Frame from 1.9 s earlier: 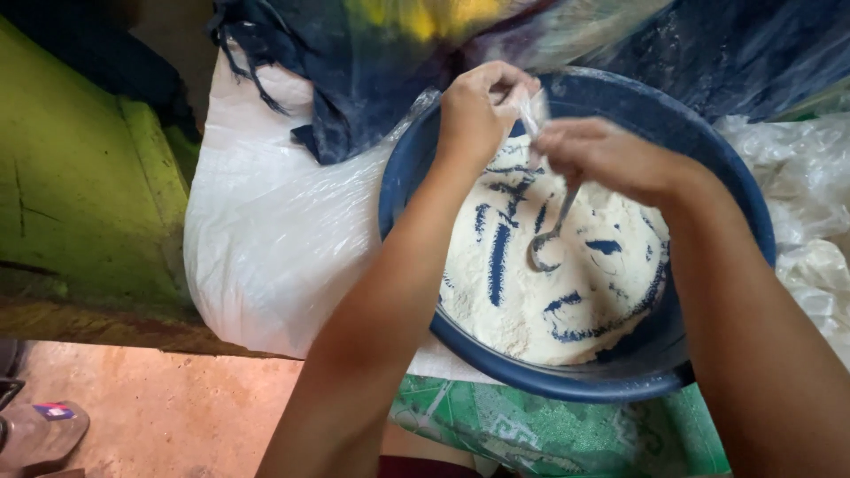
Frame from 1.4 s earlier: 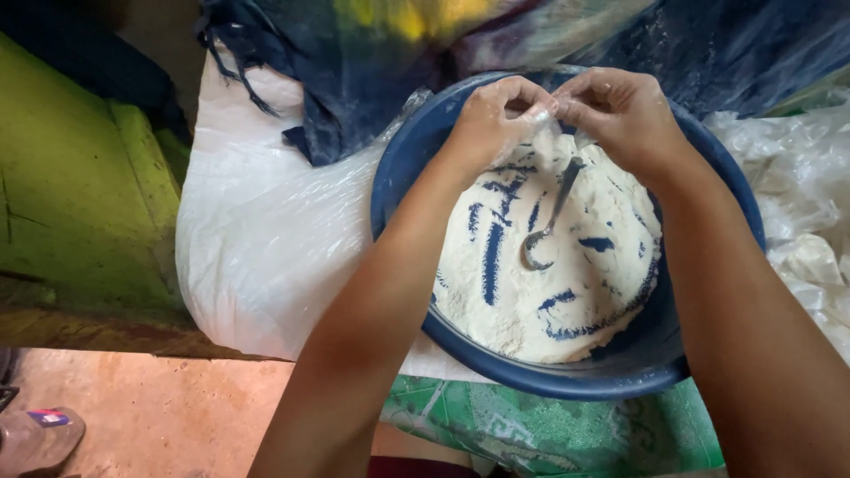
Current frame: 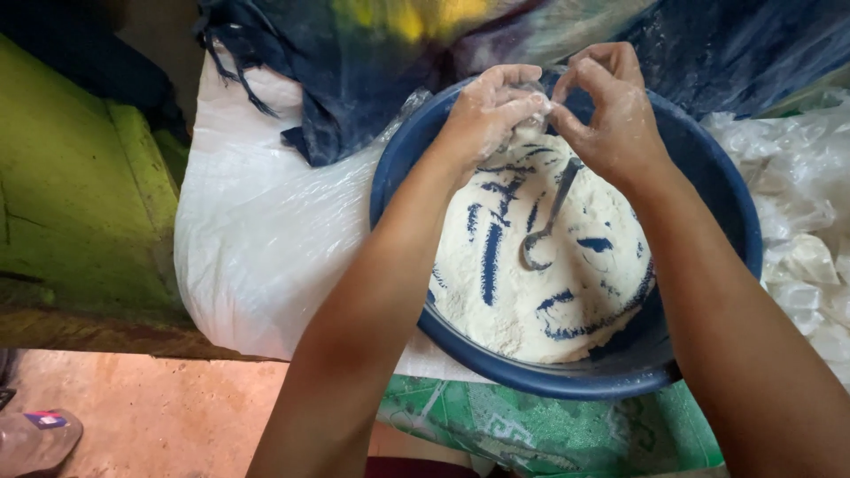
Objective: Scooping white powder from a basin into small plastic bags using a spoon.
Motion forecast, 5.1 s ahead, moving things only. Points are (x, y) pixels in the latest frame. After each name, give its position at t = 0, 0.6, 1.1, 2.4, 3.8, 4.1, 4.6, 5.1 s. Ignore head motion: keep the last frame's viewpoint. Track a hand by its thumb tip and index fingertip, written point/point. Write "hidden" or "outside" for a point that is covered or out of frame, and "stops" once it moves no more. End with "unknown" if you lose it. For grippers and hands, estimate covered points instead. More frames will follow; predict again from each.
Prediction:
small clear plastic bag: hidden hidden hidden (346, 150) (526, 135) (523, 141) (469, 162) (539, 111)
left hand: (543, 101)/(541, 76) (522, 97)/(528, 69) (530, 85)/(526, 66) (320, 147)/(336, 145) (508, 129)/(513, 146) (504, 130)/(503, 148) (589, 131)/(570, 134) (533, 106)/(532, 104)
right hand: (548, 105)/(556, 97) (547, 96)/(554, 91) (542, 92)/(553, 84) (736, 141)/(757, 155) (629, 103)/(611, 97) (624, 105)/(604, 102) (578, 146)/(588, 126) (577, 177)/(566, 169)

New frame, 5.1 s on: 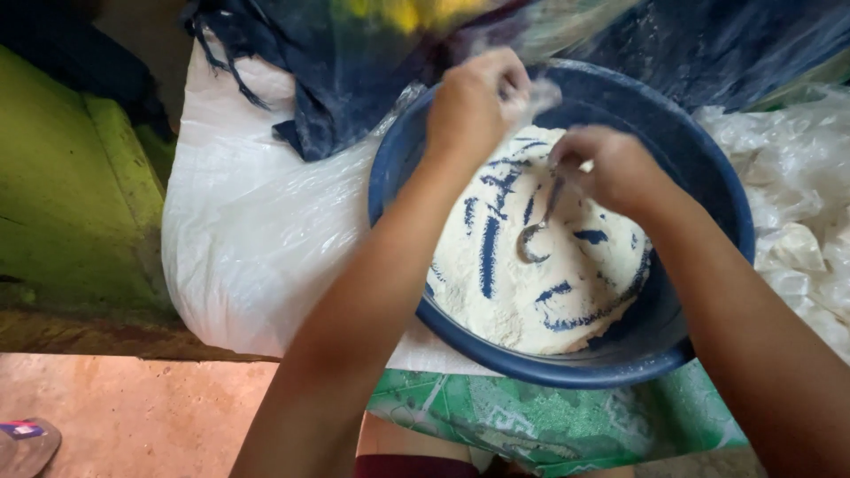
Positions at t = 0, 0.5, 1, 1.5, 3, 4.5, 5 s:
metal spoon: (547, 216) (562, 183) (565, 232) (539, 221) (664, 123) (655, 153) (559, 244)
small clear plastic bag: (529, 101) (474, 88) (482, 65) (496, 72) (540, 170) (540, 146) (553, 122)
left hand: (523, 95)/(522, 93) (476, 23)/(464, 35) (479, 31)/(461, 3) (489, 33)/(474, 6) (558, 137)/(583, 97) (564, 104)/(564, 77) (573, 35)/(540, 22)
right hand: (566, 167)/(555, 159) (583, 183)/(571, 198) (622, 216)/(603, 217) (596, 225)/(569, 227) (750, 112)/(739, 111) (700, 148)/(692, 147) (623, 227)/(624, 216)

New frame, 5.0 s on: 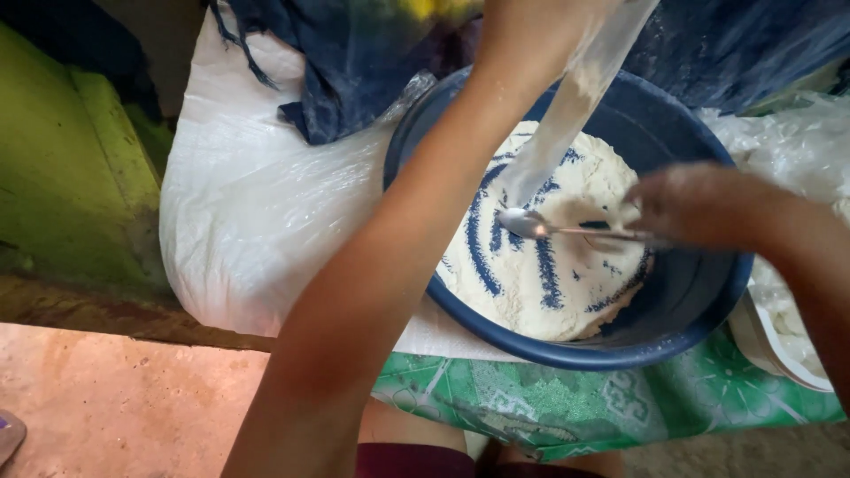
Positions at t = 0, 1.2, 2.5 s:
small clear plastic bag: (571, 106) (548, 114) (550, 117)
left hand: (597, 21)/(566, 6) (519, 126)/(524, 124) (565, 110)/(570, 102)
right hand: (627, 215)/(627, 206) (599, 118)/(604, 127) (553, 123)/(569, 118)

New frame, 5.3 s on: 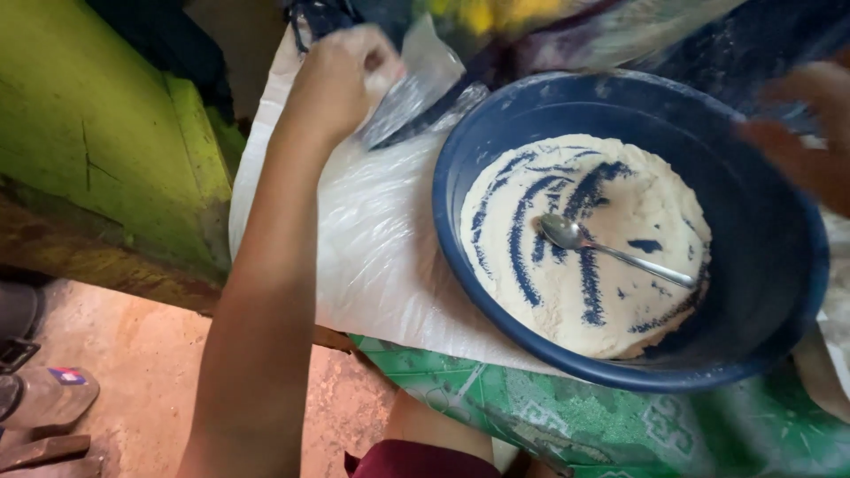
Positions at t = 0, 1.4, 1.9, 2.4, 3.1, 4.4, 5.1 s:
metal spoon: (604, 248) (604, 248) (604, 248) (604, 248) (602, 239) (612, 308) (677, 184)
small clear plastic bag: (416, 80) (614, 91) (632, 129) (579, 93) (466, 31) (447, 66) (501, 114)
left hand: (399, 68)/(393, 76) (550, 81)/(563, 81) (654, 113)/(629, 106) (568, 52)/(578, 46) (508, 71)/(510, 69) (524, 125)/(524, 118) (580, 178)/(619, 161)
right hand: (717, 124)/(741, 96) (653, 97)/(661, 93) (634, 99)/(637, 120) (673, 97)/(670, 97) (623, 261)/(627, 269) (658, 287)/(632, 305) (741, 178)/(738, 180)

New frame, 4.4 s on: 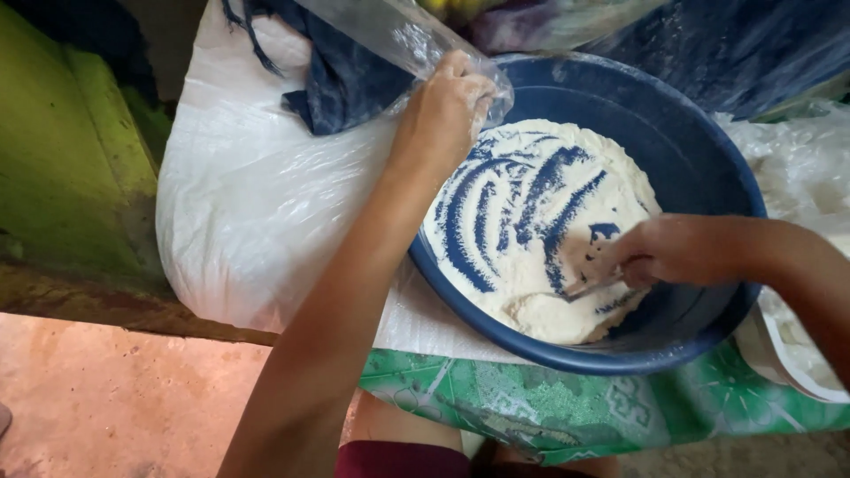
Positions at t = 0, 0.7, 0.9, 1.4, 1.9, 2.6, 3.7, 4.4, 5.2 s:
metal spoon: (579, 292) (640, 167) (643, 157) (644, 148) (710, 155) (562, 255) stops
small clear plastic bag: (405, 40) (465, 94) (468, 125) (584, 179) (585, 119) (617, 119) (569, 79) (586, 129) (612, 72)
left hand: (489, 106)/(488, 99) (546, 162)/(584, 144) (587, 156)/(617, 132) (584, 139)/(595, 125) (606, 72)/(605, 49) outside (553, 62)/(561, 55) (587, 113)/(592, 106) (590, 79)/(586, 78)
right hand: (623, 270)/(598, 288) (697, 159)/(693, 161) (675, 148)/(685, 150) (688, 81)/(739, 140) (759, 145)/(778, 149) (641, 79)/(631, 78) (552, 134)/(534, 153) (597, 103)/(593, 88) (616, 73)/(625, 73)

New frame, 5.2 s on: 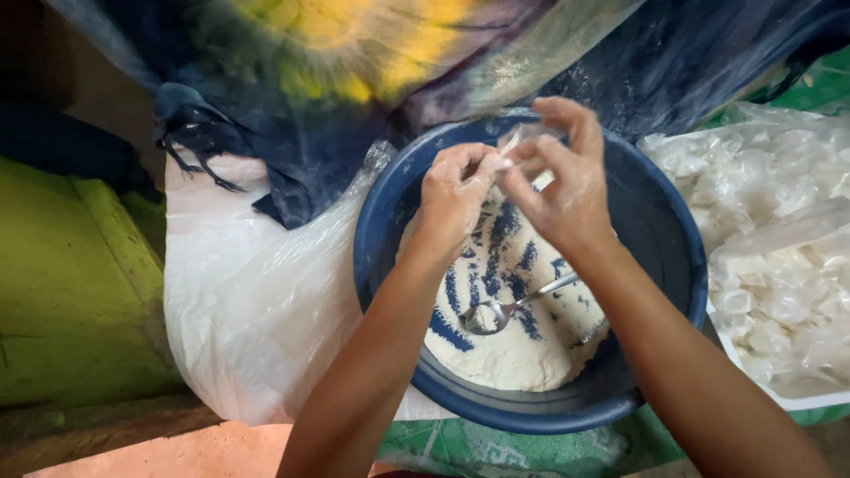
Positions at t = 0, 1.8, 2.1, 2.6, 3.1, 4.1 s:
small clear plastic bag: (781, 234) (781, 234) (788, 219) (678, 163) (628, 185) (581, 195)
left hand: (497, 156)/(496, 152) (486, 155)/(491, 154) (491, 162)/(496, 161) (708, 215)/(683, 202) (619, 174)/(649, 172) (600, 224)/(589, 216)
right hand: (510, 160)/(517, 161) (821, 272)/outside outside (723, 130)/(719, 138) (588, 237)/(602, 244) (607, 194)/(612, 181)

